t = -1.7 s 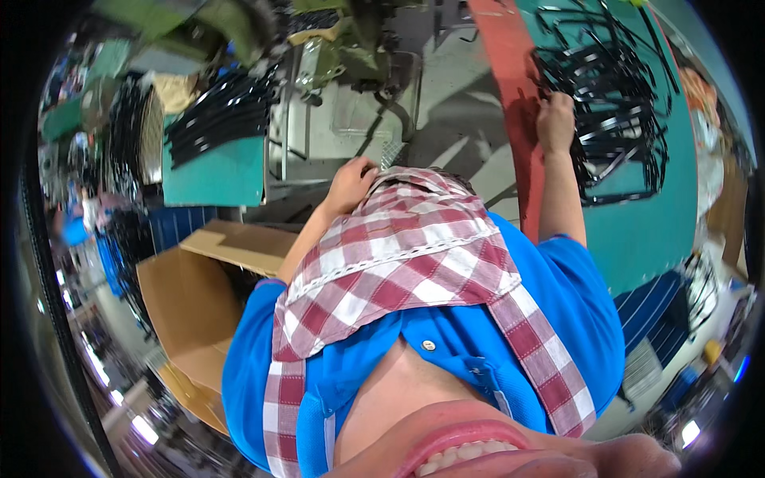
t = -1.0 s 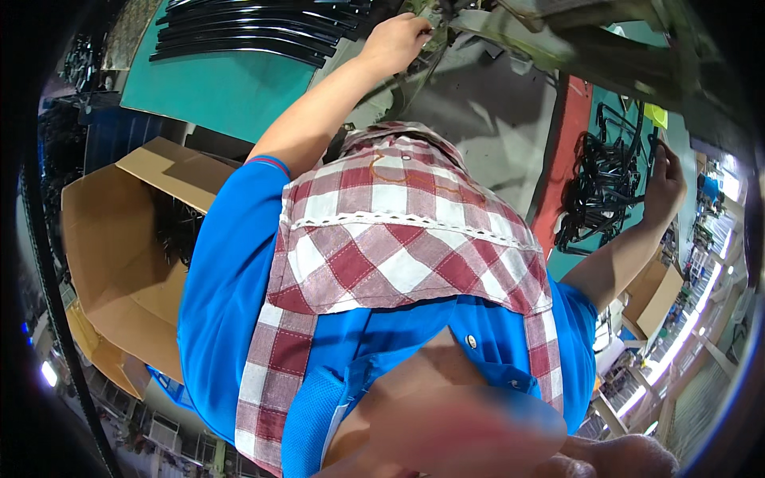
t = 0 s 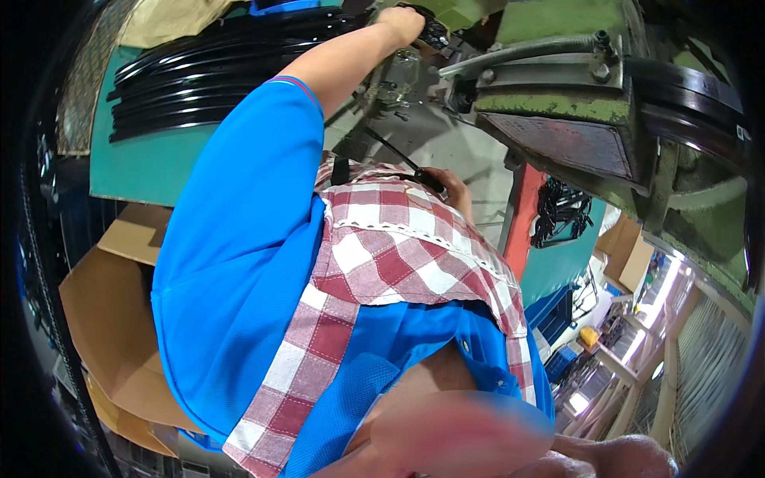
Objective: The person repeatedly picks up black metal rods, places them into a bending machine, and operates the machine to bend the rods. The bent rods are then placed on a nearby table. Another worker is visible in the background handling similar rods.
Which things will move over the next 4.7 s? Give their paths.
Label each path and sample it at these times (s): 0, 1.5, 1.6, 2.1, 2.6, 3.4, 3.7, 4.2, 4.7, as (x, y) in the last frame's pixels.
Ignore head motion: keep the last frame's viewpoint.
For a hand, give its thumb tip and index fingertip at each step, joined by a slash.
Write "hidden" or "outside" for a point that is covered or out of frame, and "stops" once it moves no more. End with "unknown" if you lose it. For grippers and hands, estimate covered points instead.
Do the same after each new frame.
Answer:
U-shaped black metal bar: (400, 155) (383, 186) (387, 184) (389, 187) (387, 181) (396, 175) (391, 170) (418, 166) (426, 132)
left hand: (407, 27)/(409, 25) (393, 14)/(394, 17) (402, 22)/(402, 24) (400, 29)/(402, 29) (387, 19)/(380, 17) (408, 89)/(404, 87) (400, 95)/(399, 93) stops
right hand: (421, 189)/(425, 170) (411, 205)/(412, 186) (412, 208)/(413, 189) (415, 210)/(417, 193) (418, 212)/(417, 197) (411, 197)/(404, 182) (405, 189)/(397, 174) (412, 155)/(410, 139) (413, 121)/(415, 104)

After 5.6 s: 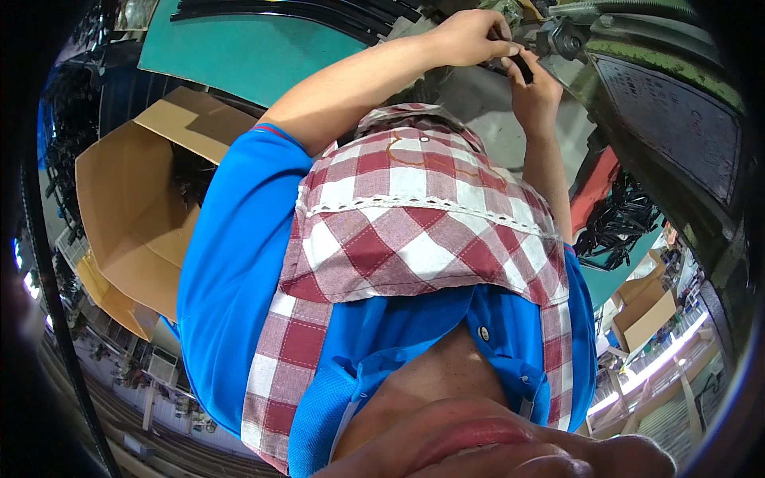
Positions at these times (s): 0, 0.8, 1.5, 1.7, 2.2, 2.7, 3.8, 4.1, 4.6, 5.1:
curved black metal tube: (273, 12) (381, 28) (538, 103) (552, 108) (558, 69) (548, 63) outside outside outside (493, 11)
left hand: (512, 54)/(500, 39) (411, 56)/(428, 43) (456, 67)/(452, 59) (470, 60)/(464, 53) (506, 37)/(520, 21) (501, 41)/(495, 30) outside outside outside (541, 14)/(547, 15)
right hand: (506, 62)/(515, 49) (506, 102)/(530, 77) (552, 142)/(572, 127) (556, 137)/(576, 124) (571, 129)/(587, 122) (561, 129)/(576, 120) (509, 73)/(522, 61) (513, 76)/(525, 71) (511, 74)/(528, 75) (542, 106)/(552, 87)

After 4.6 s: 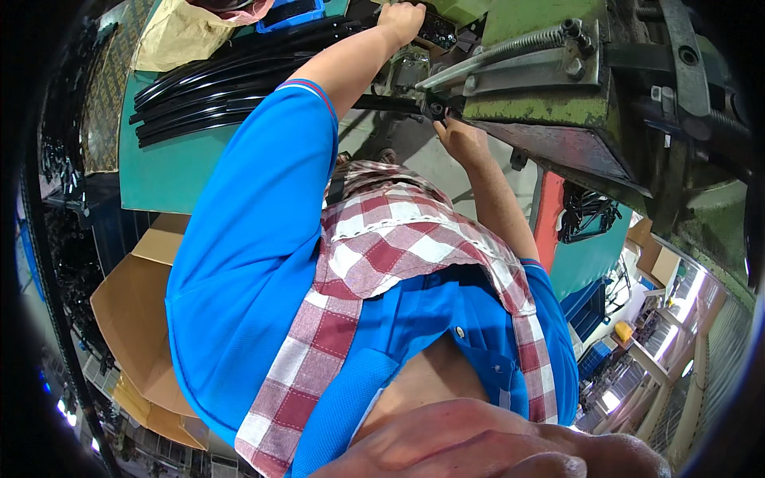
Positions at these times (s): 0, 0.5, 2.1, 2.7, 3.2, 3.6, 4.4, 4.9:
U-shaped black metal bar: (426, 150) (426, 150) hidden hidden (506, 141) (508, 142) (502, 185) (530, 179)
curved black metal tube: (361, 103) (358, 129) (279, 131) (283, 120) (425, 106) (420, 102) (457, 126) (417, 178)
left hand: (414, 19)/(413, 20) (434, 54)/(440, 51) (425, 106)/(402, 113) (424, 112)/(408, 99) (425, 117)/(405, 115) (403, 124)/(403, 99) (454, 144)/(440, 138) (421, 159)/(417, 151)
right hand: (429, 121)/(445, 113) (465, 136)/(467, 115) (423, 110)/(423, 88) (426, 115)/(429, 96) (443, 118)/(445, 99) (449, 118)/(460, 103) (522, 207)/(508, 212) (582, 202)/(580, 190)

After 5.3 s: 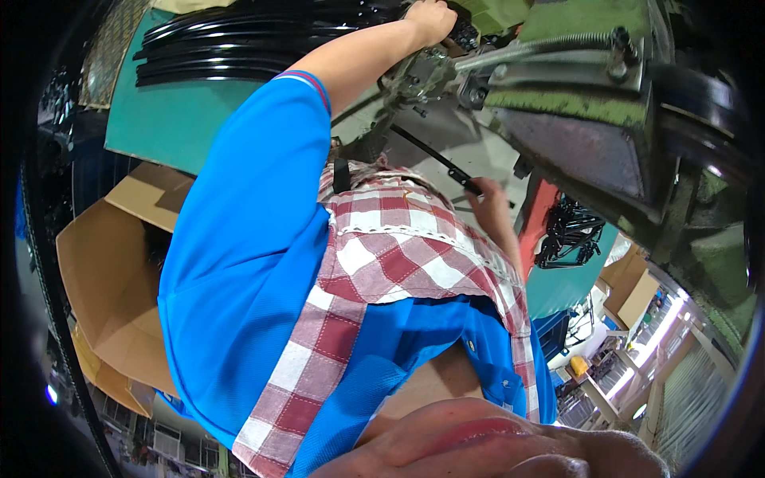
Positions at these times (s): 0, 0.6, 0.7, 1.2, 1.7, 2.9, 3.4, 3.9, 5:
U-shaped black metal bar: (476, 189) (437, 182) (433, 183) (443, 170) (441, 144) (439, 130) (429, 125) (420, 132) (420, 132)
curved black metal tube: (424, 148) (407, 149) (403, 150) (388, 151) (369, 128) (384, 119) (355, 96) stops
curved black metal tube: (227, 78) (227, 78) (227, 78) (227, 78) (227, 78) (227, 78) (230, 76) (271, 93) (405, 106)
left hand: (444, 25)/(436, 19) (430, 15)/(434, 15) (434, 17)/(435, 16) (434, 64)/(439, 57) (430, 96)/(421, 81) (445, 97)/(438, 95) (275, 83)/(273, 82) (306, 104)/(319, 85) (404, 94)/(387, 83)
right hand: (471, 191)/(475, 180) (440, 196)/(443, 185) (438, 196)/(440, 182) (447, 175)/(448, 164) (444, 151)/(450, 136) (455, 114)/(464, 107) (461, 121)/(467, 108) (460, 138)/(469, 119) (514, 142)/(518, 130)

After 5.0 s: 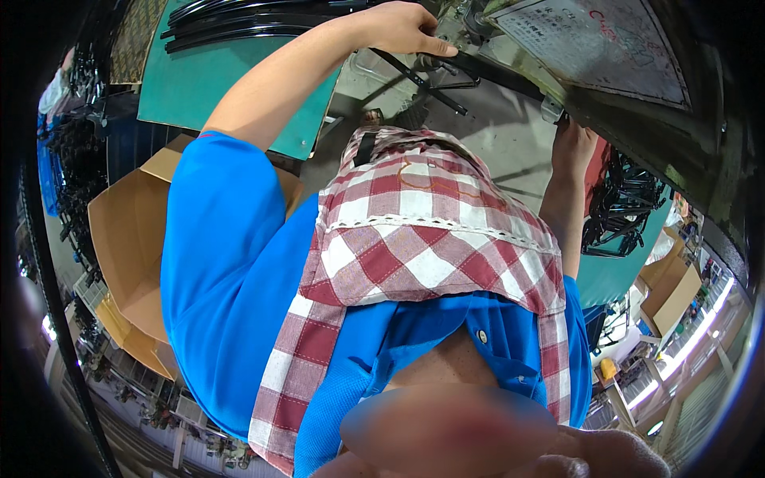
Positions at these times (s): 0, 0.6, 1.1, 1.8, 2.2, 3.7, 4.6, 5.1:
U-shaped black metal bar: (455, 85) (455, 85) (455, 85) (457, 83) (460, 68) hidden hidden hidden
curved black metal tube: (394, 62) (394, 62) (394, 62) (396, 58) (375, 62) (385, 63) (376, 88) (374, 66)
curved black metal tube: (436, 50) (432, 52) (459, 51) (375, 37) (384, 31) (402, 31) (380, 71) (387, 48)
left hand: (442, 52)/(424, 43) (427, 50)/(429, 46) (462, 48)/(451, 37) (439, 46)/(433, 41) (473, 3)/outside outside (463, 52)/(447, 40) (466, 40)/(453, 42)
right hand: (559, 107)/(563, 94) (560, 109)/(561, 89) (583, 101)/(580, 87) (468, 74)/(472, 50) (474, 72)/(473, 49) (468, 82)/(475, 70) (495, 104)/(498, 85) (469, 62)/(484, 52)

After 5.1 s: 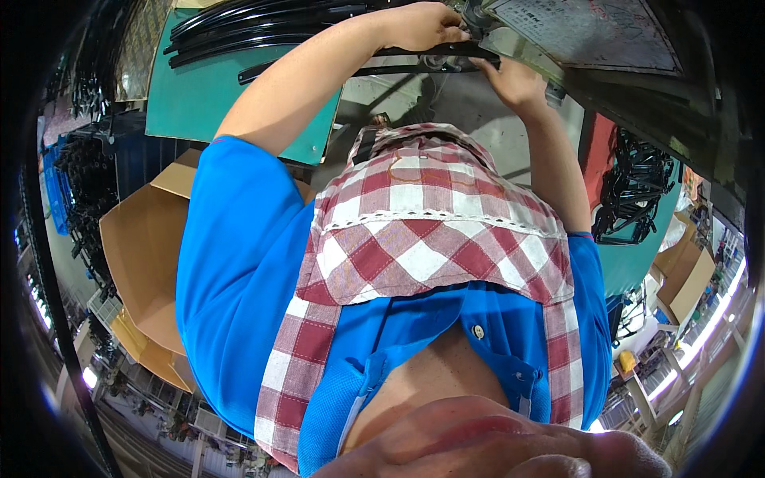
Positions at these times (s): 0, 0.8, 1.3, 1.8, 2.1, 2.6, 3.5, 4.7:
U-shaped black metal bar: hidden hidden hidden hidden hidden hidden (514, 90) (573, 198)
curved black metal tube: (377, 71) (378, 74) (379, 65) (378, 69) (373, 70) (389, 65) (456, 65) (639, 194)
curved black metal tube: (382, 51) (294, 49) (279, 60) (287, 60) (283, 64) (303, 42) (478, 113) (525, 151)
left hand: (463, 39)/(451, 41) (473, 50)/(461, 41) (468, 49)/(457, 40) (461, 49)/(448, 41) (450, 54)/(431, 50) (464, 65)/(440, 58) (440, 115)/(429, 123) (516, 127)/(538, 129)
right hand: (469, 61)/(483, 50) (475, 62)/(479, 56) (466, 63)/(469, 51) (458, 60)/(462, 44) (460, 63)/(464, 47) (491, 75)/(495, 60) (528, 124)/(527, 108) (513, 216)/(518, 225)

